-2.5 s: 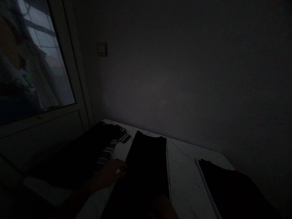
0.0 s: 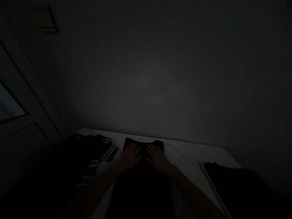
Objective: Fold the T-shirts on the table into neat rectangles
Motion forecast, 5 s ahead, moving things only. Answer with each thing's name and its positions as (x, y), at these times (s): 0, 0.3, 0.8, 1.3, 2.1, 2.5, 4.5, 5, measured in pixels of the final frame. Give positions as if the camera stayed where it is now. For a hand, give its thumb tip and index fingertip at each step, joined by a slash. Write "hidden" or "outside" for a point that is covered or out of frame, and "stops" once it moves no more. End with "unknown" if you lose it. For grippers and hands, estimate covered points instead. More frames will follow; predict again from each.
black T-shirt: (142, 181) (142, 182) (143, 181) (143, 182) outside outside hidden outside
left hand: (141, 156)/(141, 147) (141, 153)/(141, 145) (150, 157)/(147, 147) (149, 157)/(146, 147) outside outside unknown
right hand: (146, 159)/(144, 149) (146, 158)/(145, 147) (158, 141)/(159, 141) (159, 139)/(160, 140) (159, 217)/(155, 191) outside unknown

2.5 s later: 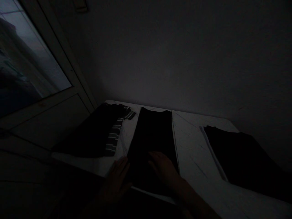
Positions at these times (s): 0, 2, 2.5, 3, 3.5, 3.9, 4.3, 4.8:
black T-shirt: (153, 145) hidden (154, 158) (154, 147) (153, 146) (154, 146) (154, 146) (156, 144)

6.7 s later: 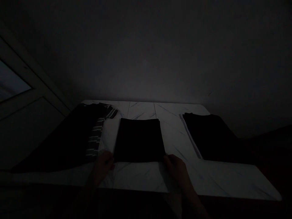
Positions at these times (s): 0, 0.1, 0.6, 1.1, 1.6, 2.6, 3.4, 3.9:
black T-shirt: (140, 141) (140, 140) (140, 147) (139, 148) (139, 147) (139, 148) (139, 147) (138, 146)
left hand: (115, 158)/(112, 158) (115, 156)/(113, 156) (112, 160)/(113, 156) (123, 121)/(122, 123) (122, 120)/(122, 121) (134, 133)/(135, 126) (123, 126)/(120, 127) (129, 125)/(125, 127)
right hand: (165, 156)/(163, 160) (165, 155)/(164, 161) (167, 165)/(166, 164) (157, 123)/(159, 125) (159, 123)/(159, 121) (146, 133)/(149, 124) (157, 129)/(161, 130) (157, 127)/(157, 126)

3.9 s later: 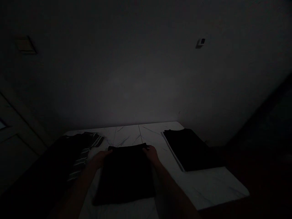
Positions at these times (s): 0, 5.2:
black T-shirt: (48, 173) (27, 177)
right hand: (144, 148)/(144, 147) (78, 139)/(82, 137)

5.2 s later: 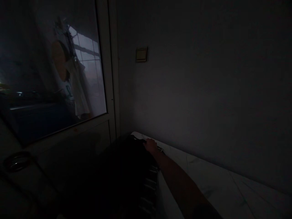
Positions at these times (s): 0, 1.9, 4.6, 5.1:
black T-shirt: (119, 176) hidden outside outside

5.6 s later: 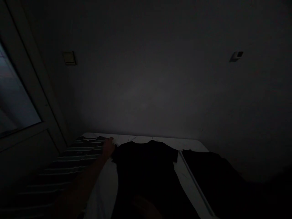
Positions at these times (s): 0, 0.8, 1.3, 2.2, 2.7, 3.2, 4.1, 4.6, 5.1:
black T-shirt: (147, 181) (144, 164) (146, 168) (146, 176) (148, 172) (149, 174) (149, 176) (149, 182) (149, 182)
left hand: (115, 144)/(116, 140) (136, 144)/(135, 139) (135, 161)/(137, 152) (168, 157)/(166, 157) unknown
right hand: (136, 215)/(131, 199) (153, 147)/(156, 141) (167, 151)/(167, 145) (187, 205)/(182, 198) (189, 214)/(183, 211) outside/(187, 217) outside/(197, 215) (174, 207)/(170, 188) (174, 211)/(172, 192)

